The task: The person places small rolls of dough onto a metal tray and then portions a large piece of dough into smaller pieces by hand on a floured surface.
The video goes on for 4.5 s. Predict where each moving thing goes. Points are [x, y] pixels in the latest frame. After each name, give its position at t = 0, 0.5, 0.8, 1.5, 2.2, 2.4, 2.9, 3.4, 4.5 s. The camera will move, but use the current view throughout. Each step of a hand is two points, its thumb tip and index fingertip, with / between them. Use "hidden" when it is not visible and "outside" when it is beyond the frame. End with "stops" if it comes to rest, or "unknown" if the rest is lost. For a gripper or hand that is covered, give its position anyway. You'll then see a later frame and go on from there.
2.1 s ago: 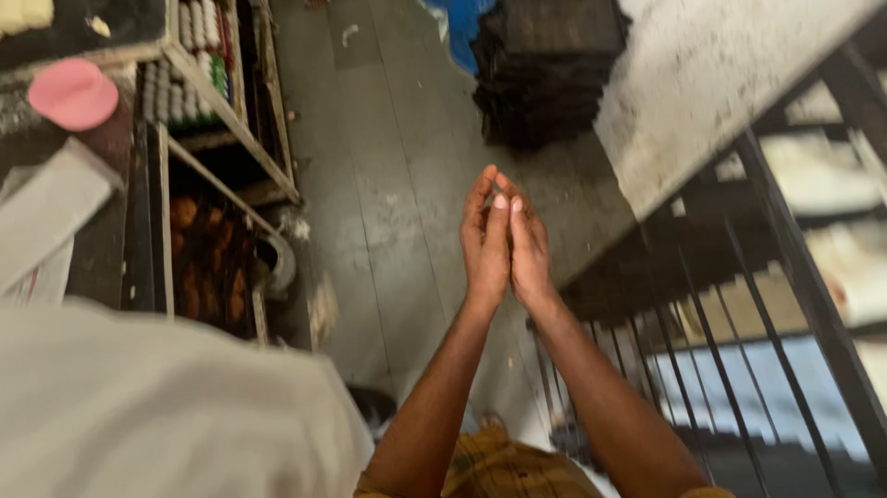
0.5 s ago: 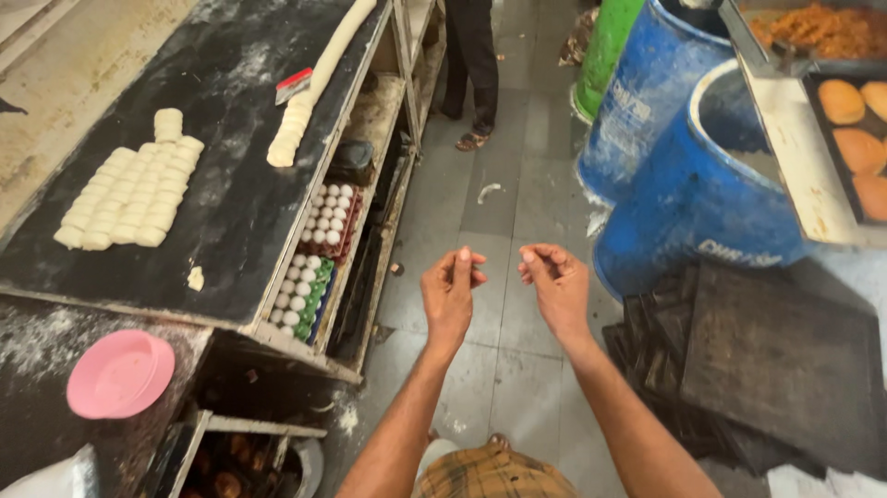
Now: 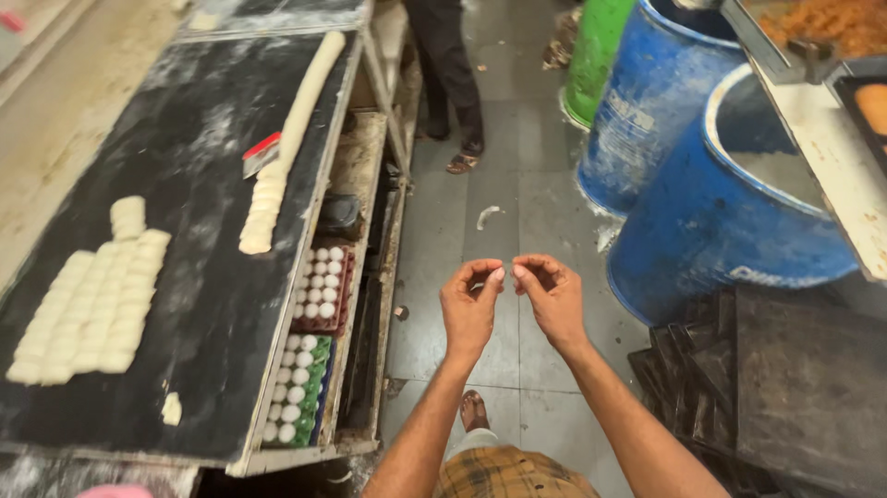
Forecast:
left hand: [499, 271]/[498, 266] [498, 144]/[508, 148] [487, 120]/[492, 120] [499, 130]/[497, 127] [502, 132]/[499, 131] [494, 126]/[503, 132] [486, 130]/[497, 148] [493, 139]/[494, 136] [481, 138]/[486, 142]
right hand: [517, 268]/[515, 262] [537, 155]/[538, 149] [529, 131]/[526, 131] [525, 136]/[522, 137] [517, 136]/[516, 135] [515, 141]/[516, 137] [510, 146]/[510, 144] [507, 149]/[508, 144] [503, 150]/[502, 148]

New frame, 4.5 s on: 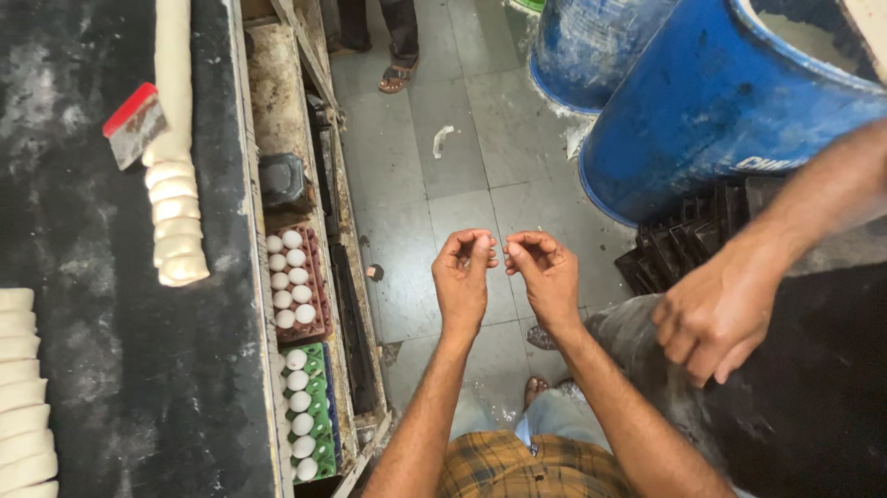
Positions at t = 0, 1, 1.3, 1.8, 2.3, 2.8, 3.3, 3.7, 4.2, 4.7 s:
dark square metal baking tray: [848, 243] [848, 243] [848, 243] [848, 243] [848, 243] [848, 243] [848, 243] outside [844, 11] outside
left hand: [482, 237]/[487, 237] [465, 180]/[476, 196] [493, 87]/[500, 97] outside outside outside outside [768, 9]/[752, 2] outside/[705, 11] outside/[567, 19]
right hand: [511, 246]/[509, 241] [527, 192]/[525, 193] [522, 91]/[519, 91] outside outside outside [867, 59]/[867, 73] outside [883, 102]/[860, 137] [800, 47]/[785, 77]

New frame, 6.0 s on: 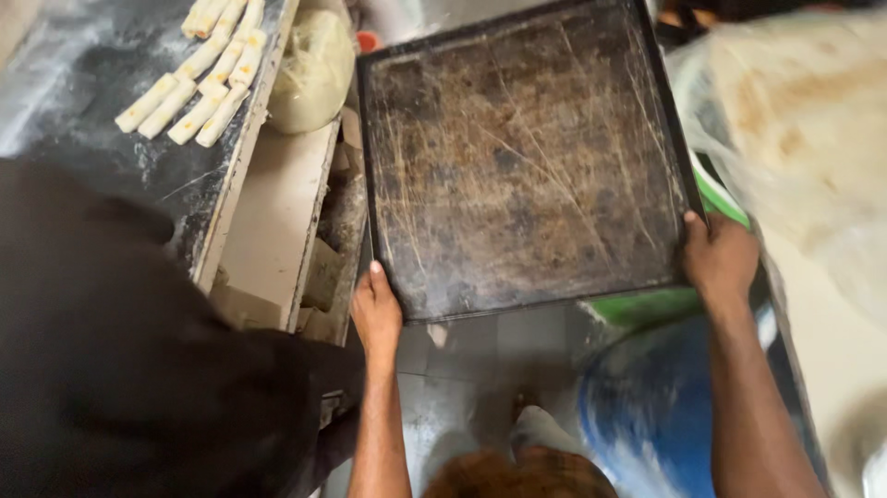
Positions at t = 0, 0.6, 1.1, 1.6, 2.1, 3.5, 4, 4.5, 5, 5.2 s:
dark square metal baking tray: [520, 159] [342, 34] [183, 194] [184, 224] stops
small filled dough roll: [190, 119] [190, 119] [190, 119] [190, 119] [347, 82] [191, 153] [199, 150] stops
small filled dough roll: [146, 102] [146, 102] [146, 102] [146, 102] [146, 102] [146, 102] [146, 102] [227, 33] [197, 162] [208, 150]
left hand: [375, 263]/[380, 272] [269, 187]/[284, 205] [167, 357]/[189, 368] [228, 254]/[200, 256] [342, 124]/[332, 103] [163, 165]/[146, 153] [254, 85]/[236, 58] [254, 87]/[242, 68] [207, 189]/[185, 176] [221, 184]/[183, 166]
right hand: [689, 215]/[698, 229] [501, 25]/[518, 38] [293, 128]/[288, 118] [323, 114]/[324, 105] [376, 111]/[355, 97] [191, 147]/[173, 139] [320, 50]/[312, 34] [290, 64]/[278, 55] [229, 161]/[211, 157] [231, 123]/[183, 92]

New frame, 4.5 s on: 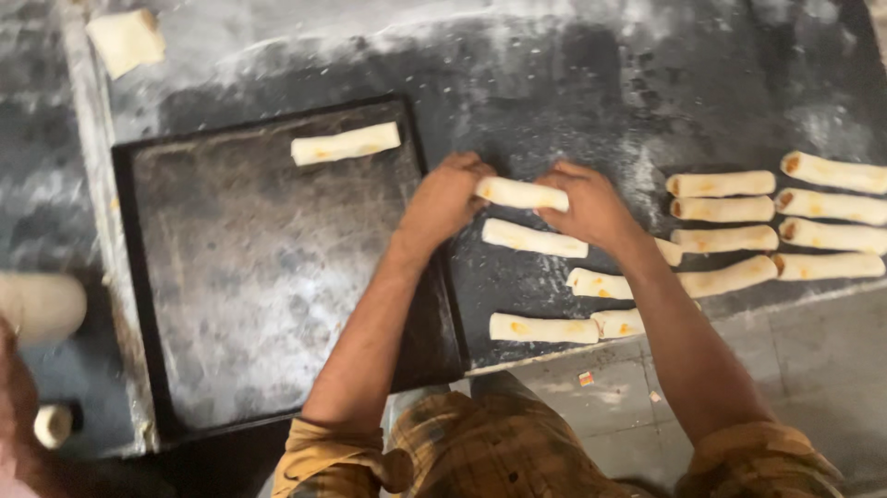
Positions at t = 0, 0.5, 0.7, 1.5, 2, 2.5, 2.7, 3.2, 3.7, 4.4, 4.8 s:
small filled dough roll: [523, 195] [367, 218] [385, 209] [421, 202] stops
small filled dough roll: [535, 239] [535, 239] [535, 239] [603, 249] [498, 253] [454, 252] [431, 248] stops
small filled dough roll: [543, 329] [543, 329] [543, 329] [543, 329] [543, 329] [543, 329] [543, 329] [638, 320] [458, 289] [442, 287] [429, 303]
small filled dough roll: [610, 285] [610, 285] [610, 285] [610, 285] [610, 285] [610, 285] [610, 285] [610, 285] [610, 285] [610, 285] [667, 265]
left hand: [486, 204]/[495, 179] [350, 237]/[343, 207] [366, 241]/[350, 196] [565, 258]/[569, 234] [470, 270]/[465, 243] [438, 274]/[421, 235] [529, 312]/[524, 272] [595, 333]/[606, 310] [433, 308]/[428, 280] [426, 311]/[410, 269] [624, 300]/[635, 261]
right hand: [540, 212]/[538, 190] [393, 226]/[382, 205] [431, 214]/[419, 153] [607, 261]/[605, 237] [514, 250]/[505, 235] [485, 258]/[480, 223] [586, 272]/[584, 243] [645, 326]/[636, 302] [480, 292]/[469, 272] [482, 293]/[484, 243] [699, 280]/[706, 252]

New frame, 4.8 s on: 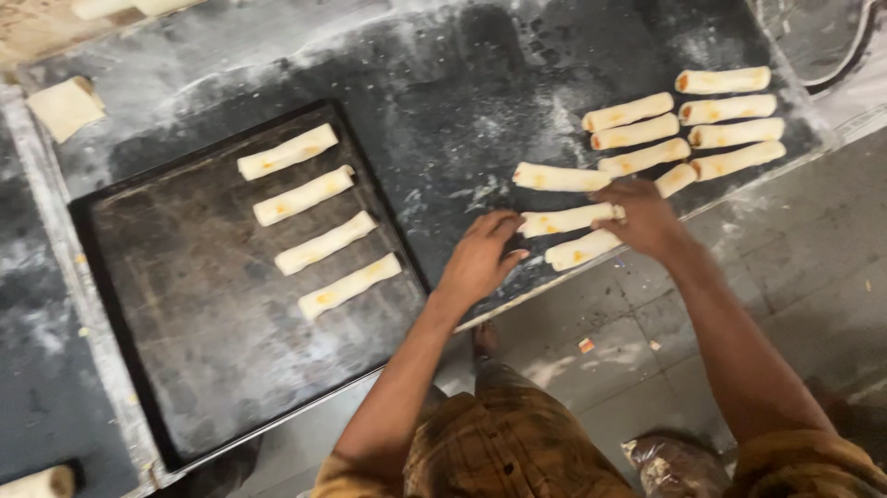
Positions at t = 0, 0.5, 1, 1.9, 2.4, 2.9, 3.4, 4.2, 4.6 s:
small filled dough roll: [570, 219] [565, 216] [391, 346] [382, 352] stops
small filled dough roll: [588, 248] [588, 248] [588, 248] [588, 248] [602, 251] [435, 243] [184, 239] [181, 229] [181, 229]
small filled dough roll: [561, 177] [561, 177] [561, 177] [561, 177] [561, 177] [561, 177] [561, 177] [561, 177] [592, 163]
left hand: [524, 256]/[524, 219] [540, 237]/[544, 209] [380, 367]/[374, 335] [458, 335]/[440, 301] [574, 279]/[574, 249] [418, 268]/[416, 243] [192, 253]/[182, 235] [290, 217]/[266, 182] [562, 181]/[567, 142]
right hand: [595, 223]/[594, 197] [577, 228]/[568, 209] [424, 342]/[409, 326] [593, 258]/[593, 225] [616, 261]/[599, 238] [468, 244]/[449, 221] [228, 234]/[212, 217] [414, 212]/[413, 189] [596, 187]/[596, 149]

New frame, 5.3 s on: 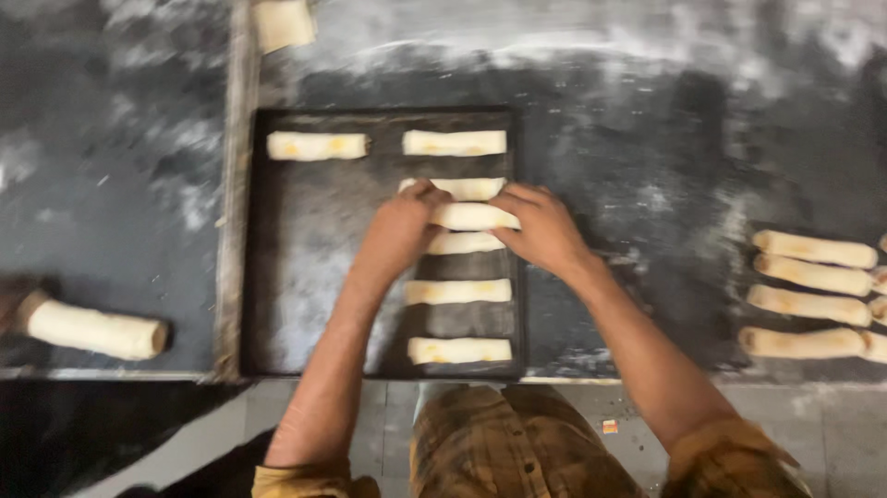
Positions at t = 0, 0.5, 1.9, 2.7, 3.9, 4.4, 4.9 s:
small filled dough roll: [473, 216] [326, 199] [288, 206] stops
small filled dough roll: [802, 342] hidden [724, 353] [314, 259] [324, 260] stops
small filled dough roll: [808, 304] [808, 304] [808, 304] [808, 304] [808, 304] [770, 313] [722, 316]
left hand: [440, 229]/[448, 201] [319, 214]/[319, 190] [677, 366]/[689, 337] [314, 273]/[312, 244] [584, 302]/[588, 266] [691, 321]/[691, 288] [660, 318]/[661, 289]
right hand: [490, 231]/[489, 202] [362, 213]/[360, 190] [717, 368]/[714, 340] [353, 269]/[357, 249] [662, 302]/[683, 281] [722, 325]/[730, 294] [701, 314]/[700, 293]

